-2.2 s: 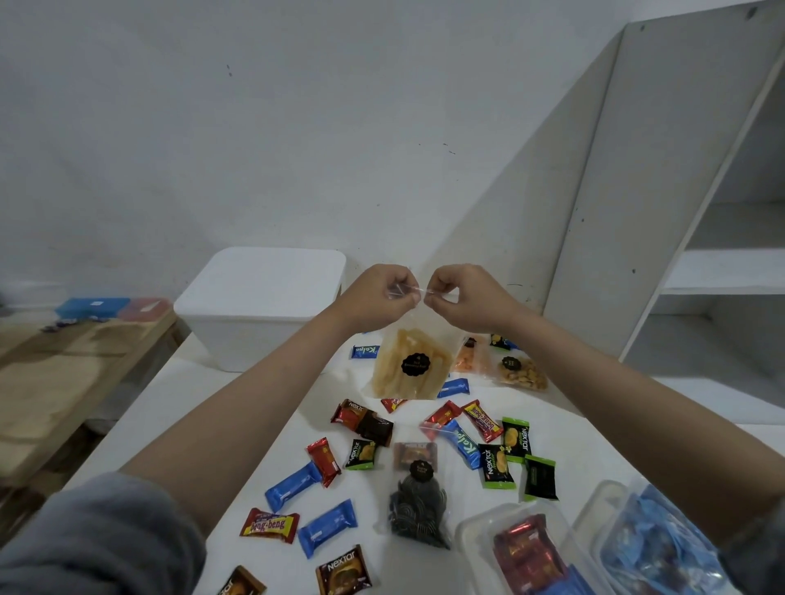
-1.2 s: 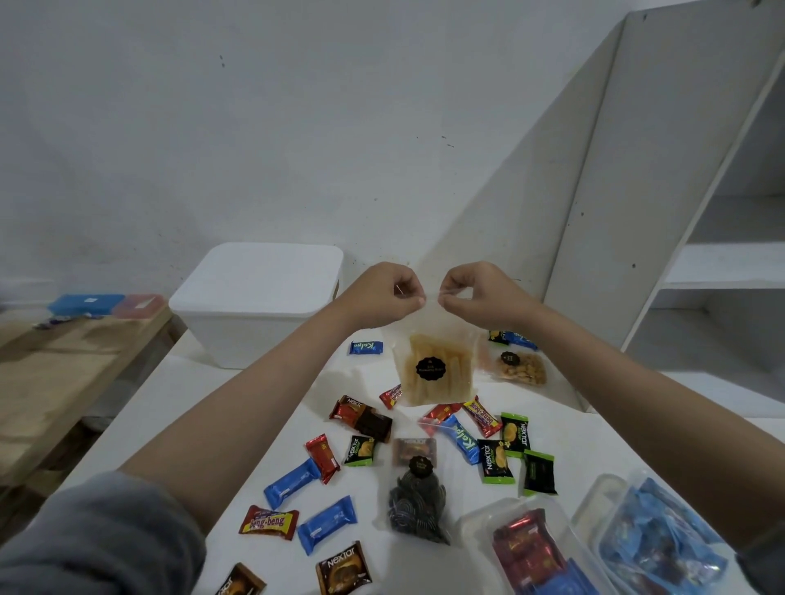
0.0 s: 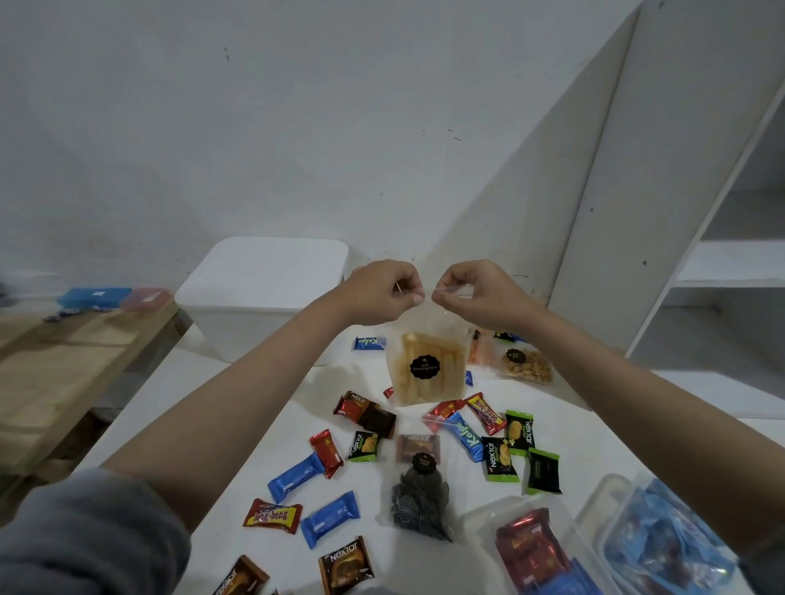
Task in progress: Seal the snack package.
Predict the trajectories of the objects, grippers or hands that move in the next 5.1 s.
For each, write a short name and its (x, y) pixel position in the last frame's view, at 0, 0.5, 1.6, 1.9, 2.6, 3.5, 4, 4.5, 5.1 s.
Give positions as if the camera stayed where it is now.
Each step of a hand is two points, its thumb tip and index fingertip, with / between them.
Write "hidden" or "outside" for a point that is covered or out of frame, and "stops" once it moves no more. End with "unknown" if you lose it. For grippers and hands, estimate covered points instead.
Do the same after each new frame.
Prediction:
clear bag of yellow snack sticks: (428, 358) (438, 356) (429, 354) (434, 358) (429, 354) (441, 374) (434, 378) (430, 377) (396, 379)
left hand: (420, 299)/(420, 300) (421, 301)/(417, 303) (431, 293)/(428, 300) (434, 295)/(432, 300) (398, 306)/(398, 305) (436, 305)/(425, 338) (423, 333)/(420, 333) (416, 370)/(407, 353) (394, 352)/(378, 364)
right hand: (433, 292)/(437, 297) (449, 291)/(455, 296) (436, 289)/(446, 294) (439, 291)/(452, 294) (460, 308)/(472, 300) (436, 337)/(446, 343) (443, 337)/(438, 343) (446, 323)/(437, 328) (417, 366)/(425, 350)

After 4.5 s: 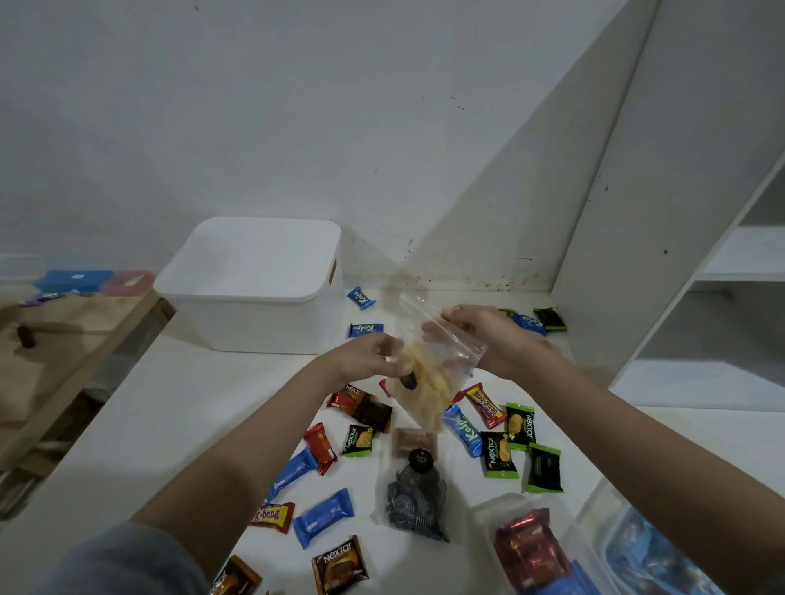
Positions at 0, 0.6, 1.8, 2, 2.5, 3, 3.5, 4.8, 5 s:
clear bag of yellow snack sticks: (427, 372) (391, 368) (380, 360) stops
clear bag of golden-brown snacks: (521, 352) (521, 352) (510, 365) (504, 348) (492, 345) (456, 360) (455, 354) (468, 358) (469, 359)
left hand: (412, 366)/(402, 345) (389, 341)/(373, 354) (486, 354)/(490, 350) (484, 319)/(483, 319) (474, 301)/(480, 302) (465, 293)/(469, 301) (466, 280)/(467, 290) (472, 287)/(473, 294) (471, 294)/(472, 298)
right hand: (445, 317)/(435, 323) (414, 357)/(422, 339) (505, 348)/(515, 343) (511, 335)/(521, 337) (518, 319)/(542, 303) (488, 308)/(487, 305) (479, 290)/(481, 294) (481, 291)/(487, 301) (477, 295)/(480, 302)

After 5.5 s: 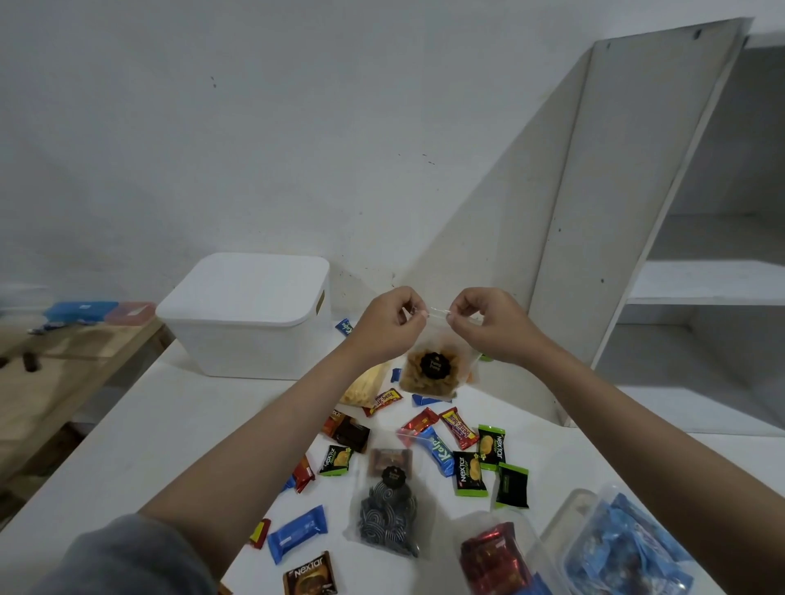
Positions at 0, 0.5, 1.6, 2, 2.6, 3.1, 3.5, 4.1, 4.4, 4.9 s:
left hand: (422, 310)/(424, 315) (429, 314)/(430, 318) (442, 317)/(437, 322) (439, 316)/(439, 324) (435, 314)/(435, 316) (433, 316)/(432, 322) (433, 310)/(432, 318) (440, 310)/(433, 317) (440, 307)/(436, 316) (417, 315)/(416, 315)
right hand: (449, 313)/(450, 320) (441, 316)/(443, 323) (448, 318)/(447, 322) (444, 320)/(444, 324) (444, 315)/(446, 320) (438, 319)/(440, 322) (442, 312)/(448, 317) (447, 307)/(445, 313) (452, 309)/(443, 308) (457, 303)/(453, 303)

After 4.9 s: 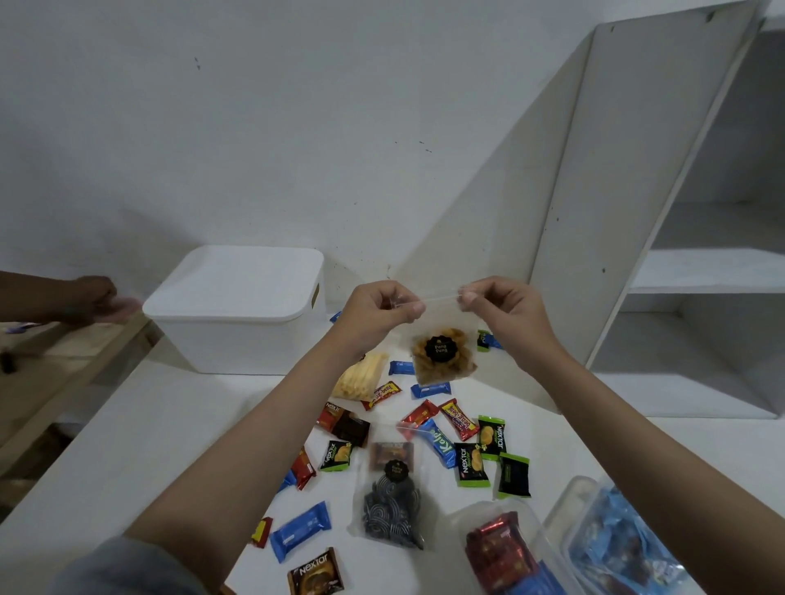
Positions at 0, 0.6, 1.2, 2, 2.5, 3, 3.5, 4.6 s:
clear bag of golden-brown snacks: (442, 347) (421, 370) (425, 381) (431, 396) (430, 414) (427, 427) stops
left hand: (421, 307)/(420, 308) (430, 323)/(419, 314) (431, 338)/(428, 343) (416, 377)/(402, 353) (429, 389)/(414, 402) (428, 350)/(418, 350) (444, 364)/(430, 339) (434, 293)/(439, 297)
right hand: (463, 295)/(459, 295) (437, 343)/(451, 346) (427, 356)/(443, 359) (442, 349)/(433, 351) (450, 387)/(448, 387) (466, 355)/(462, 354) (461, 358)/(463, 343) (476, 324)/(485, 312)

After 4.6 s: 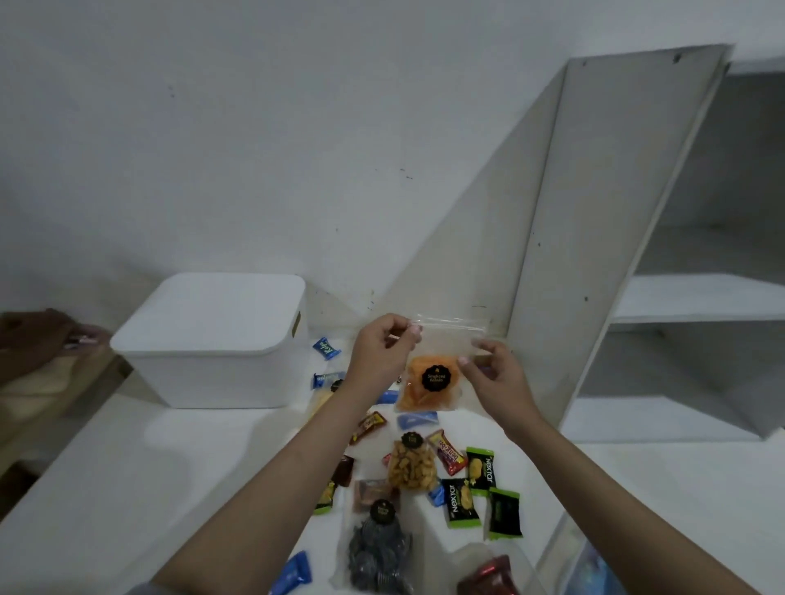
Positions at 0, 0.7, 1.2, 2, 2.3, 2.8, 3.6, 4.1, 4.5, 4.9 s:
clear bag of orange chips: (433, 373) (405, 388) (415, 397) (406, 401) (402, 404) (403, 410) (425, 396) (416, 395) (424, 400) (408, 402)
left hand: (415, 326)/(421, 332) (404, 325)/(418, 327) (403, 325)/(410, 329) (400, 329)/(405, 335) (406, 335)/(412, 340) (404, 347)/(408, 351) (421, 343)/(418, 343) (412, 337)/(409, 343) (411, 339)/(411, 344) (404, 339)/(407, 345)
right hand: (460, 357)/(468, 344) (431, 334)/(431, 334) (428, 333)/(430, 338) (427, 336)/(427, 345) (419, 338)/(419, 346) (413, 347)/(417, 354) (442, 338)/(444, 346) (431, 335)/(427, 338) (433, 336)/(432, 344) (420, 340)/(418, 341)

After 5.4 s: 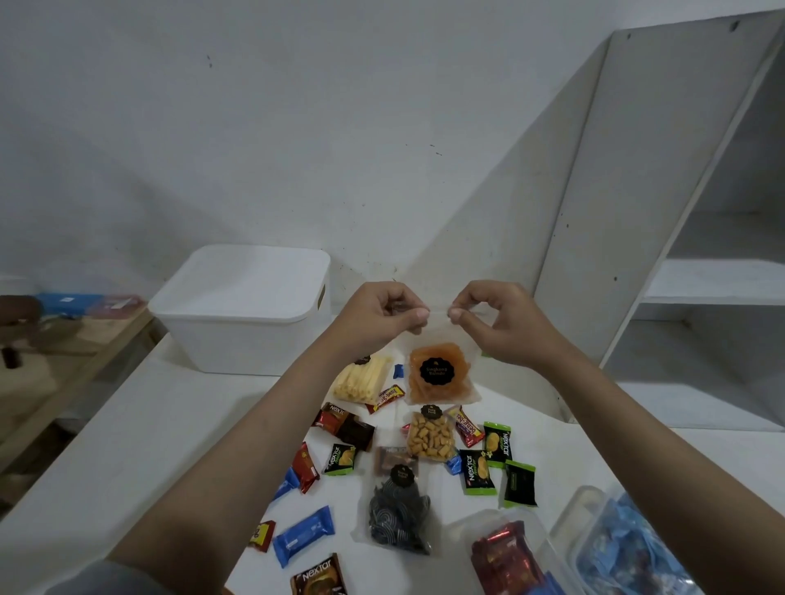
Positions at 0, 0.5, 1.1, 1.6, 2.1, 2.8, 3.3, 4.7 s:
clear bag of orange chips: (439, 364) (445, 361) (441, 366) (435, 357) (425, 361) (395, 374) (434, 395) (459, 401)
left hand: (424, 312)/(424, 314) (427, 313)/(428, 317) (448, 309)/(445, 315) (422, 312)/(425, 309) (418, 300)/(421, 305) (410, 322)/(412, 324) (426, 337)/(420, 361) (453, 392)/(443, 386)
right hand: (452, 309)/(452, 317) (464, 311)/(465, 315) (463, 306)/(468, 314) (476, 309)/(478, 313) (462, 315)/(465, 319) (431, 346)/(435, 352) (431, 366)/(438, 374) (480, 369)/(479, 378)

